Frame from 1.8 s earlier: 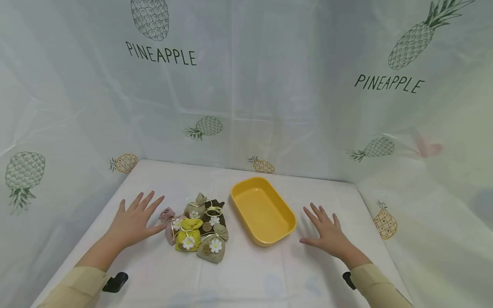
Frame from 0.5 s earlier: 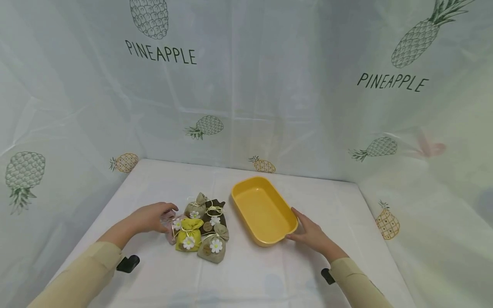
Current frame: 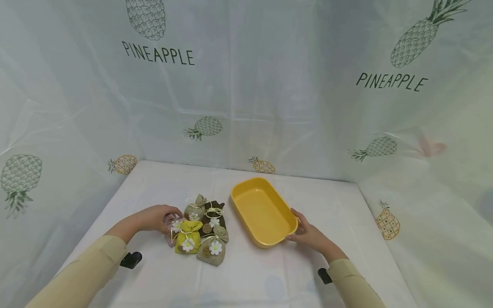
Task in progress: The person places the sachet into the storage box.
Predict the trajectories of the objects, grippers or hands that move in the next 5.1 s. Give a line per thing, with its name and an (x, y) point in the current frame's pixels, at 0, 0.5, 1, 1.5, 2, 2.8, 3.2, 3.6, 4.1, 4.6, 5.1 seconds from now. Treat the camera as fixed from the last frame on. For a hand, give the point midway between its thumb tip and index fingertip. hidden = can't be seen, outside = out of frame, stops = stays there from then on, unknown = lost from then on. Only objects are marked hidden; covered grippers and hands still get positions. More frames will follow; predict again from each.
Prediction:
pink sachet: (173, 229) (172, 228) (171, 231) (171, 230) (168, 213) (234, 216) (254, 216) (268, 218) (272, 229) stops
left hand: (175, 231) (174, 228) (174, 233) (171, 234) (165, 217) (231, 218) (251, 218) (266, 220) (271, 232) (270, 235) (271, 229)

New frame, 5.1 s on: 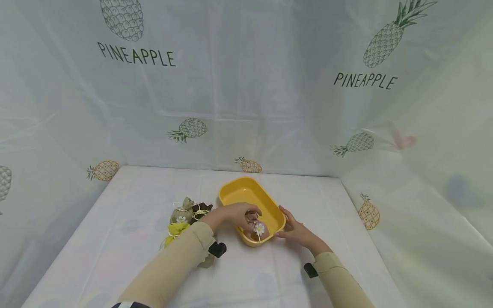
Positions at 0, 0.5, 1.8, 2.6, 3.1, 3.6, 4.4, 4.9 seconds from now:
beige sachet: (206, 260) (206, 260) (206, 260) (202, 251) (204, 249) (217, 228) (255, 216) (270, 210)
left hand: (258, 228) (246, 223) (207, 252) (206, 257) (207, 254) (221, 234) (258, 221) (275, 215)

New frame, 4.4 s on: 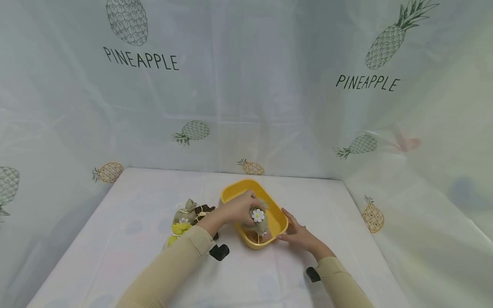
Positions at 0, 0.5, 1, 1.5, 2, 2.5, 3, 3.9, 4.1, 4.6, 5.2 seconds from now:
beige sachet: (257, 217) (272, 212) (277, 217) (278, 220) stops
left hand: (261, 223) (277, 217) (279, 220) (281, 225) (280, 231) (277, 223) (259, 231) (207, 235) (196, 234) (182, 239) (181, 242)

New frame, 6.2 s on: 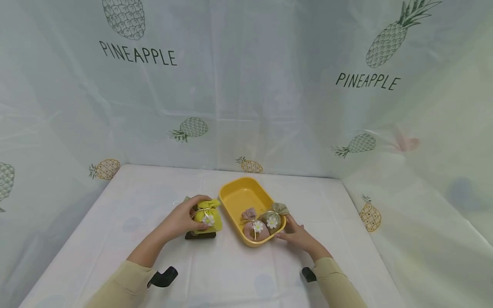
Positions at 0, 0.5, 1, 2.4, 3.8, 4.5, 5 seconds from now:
yellow sachet: (207, 216) (236, 205) (252, 198) (261, 200) stops
left hand: (210, 217) (238, 204) (254, 196) (264, 199) (248, 202) (224, 213) (209, 223)

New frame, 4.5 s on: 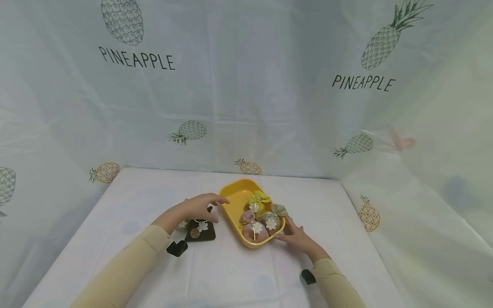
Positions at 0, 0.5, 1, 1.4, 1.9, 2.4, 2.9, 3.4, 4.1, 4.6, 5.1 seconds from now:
dark brown sachet: (202, 228) (202, 228) (201, 225) (201, 226) (202, 228) (204, 230) (215, 215) (232, 205) (242, 205) (243, 213) (243, 216)
left hand: (224, 215) (208, 225) (203, 228) (203, 229) (202, 233) (205, 233) (216, 218) (233, 207) (243, 207) (241, 212) (247, 218)

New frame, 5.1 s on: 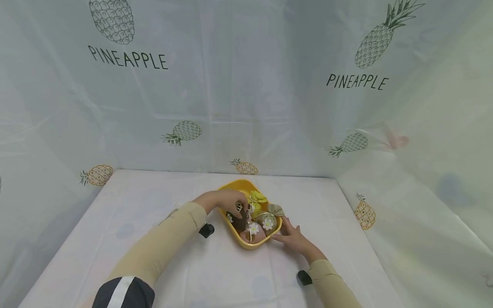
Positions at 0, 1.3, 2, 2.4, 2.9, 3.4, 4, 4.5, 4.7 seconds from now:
beige sachet: (176, 223) (176, 223) (176, 223) (176, 223) (177, 220) (178, 219) (179, 220) (189, 212) (195, 206)
left hand: (243, 219) (241, 220) (209, 214) (190, 215) (180, 218) (178, 222) (176, 223) (187, 215) (193, 210)

